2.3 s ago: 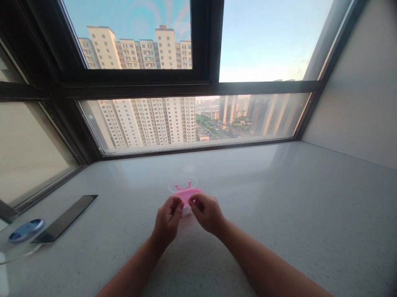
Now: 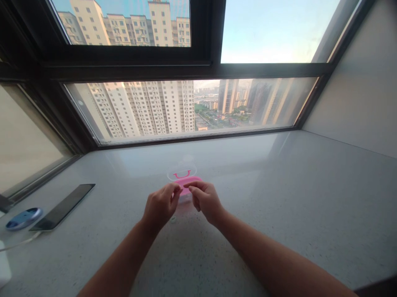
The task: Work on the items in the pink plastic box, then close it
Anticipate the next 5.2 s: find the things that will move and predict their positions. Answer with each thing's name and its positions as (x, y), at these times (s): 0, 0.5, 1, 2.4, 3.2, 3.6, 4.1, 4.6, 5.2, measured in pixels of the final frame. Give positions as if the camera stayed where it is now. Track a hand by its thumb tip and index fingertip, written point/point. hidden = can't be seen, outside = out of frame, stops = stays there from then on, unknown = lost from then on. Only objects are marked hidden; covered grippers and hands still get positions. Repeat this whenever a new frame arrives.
small pale green elastic band: (173, 219) (173, 219) (173, 219) hidden hidden (182, 193) (184, 195) (183, 195) (183, 187)
small pink elastic band: (185, 188) (186, 186) (186, 187) (177, 188) hidden hidden hidden hidden hidden
left hand: (179, 192)/(179, 191) (176, 190)/(177, 192) (177, 192)/(178, 193) (174, 192)/(177, 187) (179, 196)/(185, 192) (179, 196)/(182, 194) (180, 197)/(183, 197) (180, 198)/(184, 199) (174, 191)/(176, 192)
right hand: (190, 187)/(185, 189) (197, 186)/(191, 185) (197, 187)/(192, 187) (176, 213)/(172, 214) (185, 192)/(183, 194) (184, 194)/(183, 196) (187, 198)/(186, 200) (187, 197)/(184, 199) (192, 189)/(191, 191)

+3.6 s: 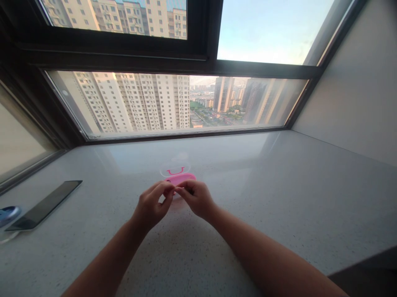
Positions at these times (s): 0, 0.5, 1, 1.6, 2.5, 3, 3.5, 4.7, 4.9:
small pale green elastic band: (175, 189) (176, 191) (176, 192) (175, 183) stops
left hand: (171, 192)/(175, 190) (173, 193)/(175, 193) (173, 194)/(176, 195) (166, 187)/(168, 189) (164, 186)/(165, 185) stops
right hand: (177, 190)/(175, 192) (179, 194)/(178, 196) (180, 193)/(177, 195) (185, 185)/(184, 188) (183, 185)/(183, 191) (184, 185)/(184, 191) (187, 183)/(186, 188) stops

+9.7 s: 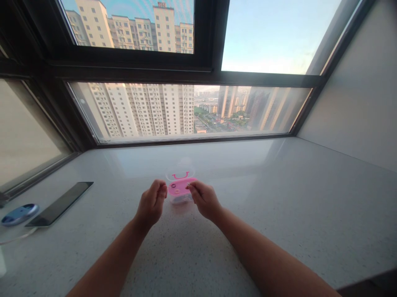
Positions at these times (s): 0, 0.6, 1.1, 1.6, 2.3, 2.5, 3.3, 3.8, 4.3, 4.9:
small pale green elastic band: (177, 186) (177, 187) (178, 186) (177, 186) (177, 186) (178, 187) (177, 186) (180, 192) stops
left hand: (165, 190)/(166, 191) (165, 189)/(166, 193) (166, 188)/(166, 190) (166, 189)/(166, 189) (167, 189)/(167, 188) (167, 189)/(167, 187) (166, 189)/(165, 193) (175, 193)/(174, 193) (177, 194)/(177, 195) (179, 196)/(180, 197)
right hand: (191, 188)/(187, 191) (190, 189)/(185, 191) (191, 188)/(185, 190) (189, 189)/(185, 191) (189, 189)/(185, 192) (188, 189)/(185, 192) (188, 189)/(187, 193) (184, 194)/(181, 196) (182, 197)/(180, 202) (186, 194)/(183, 198)

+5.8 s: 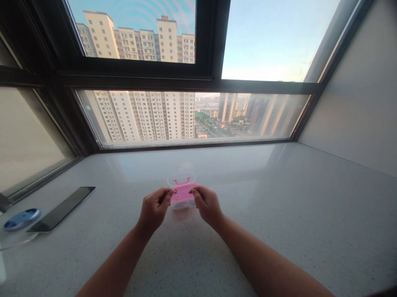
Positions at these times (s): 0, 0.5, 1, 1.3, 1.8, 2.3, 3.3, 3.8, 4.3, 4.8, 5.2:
right hand: (194, 191)/(190, 195) (196, 189)/(191, 194) (195, 191)/(192, 197) (195, 191)/(192, 198) (195, 191)/(192, 198) (196, 191)/(190, 195) (189, 197)/(187, 205) (190, 195)/(186, 200) stops

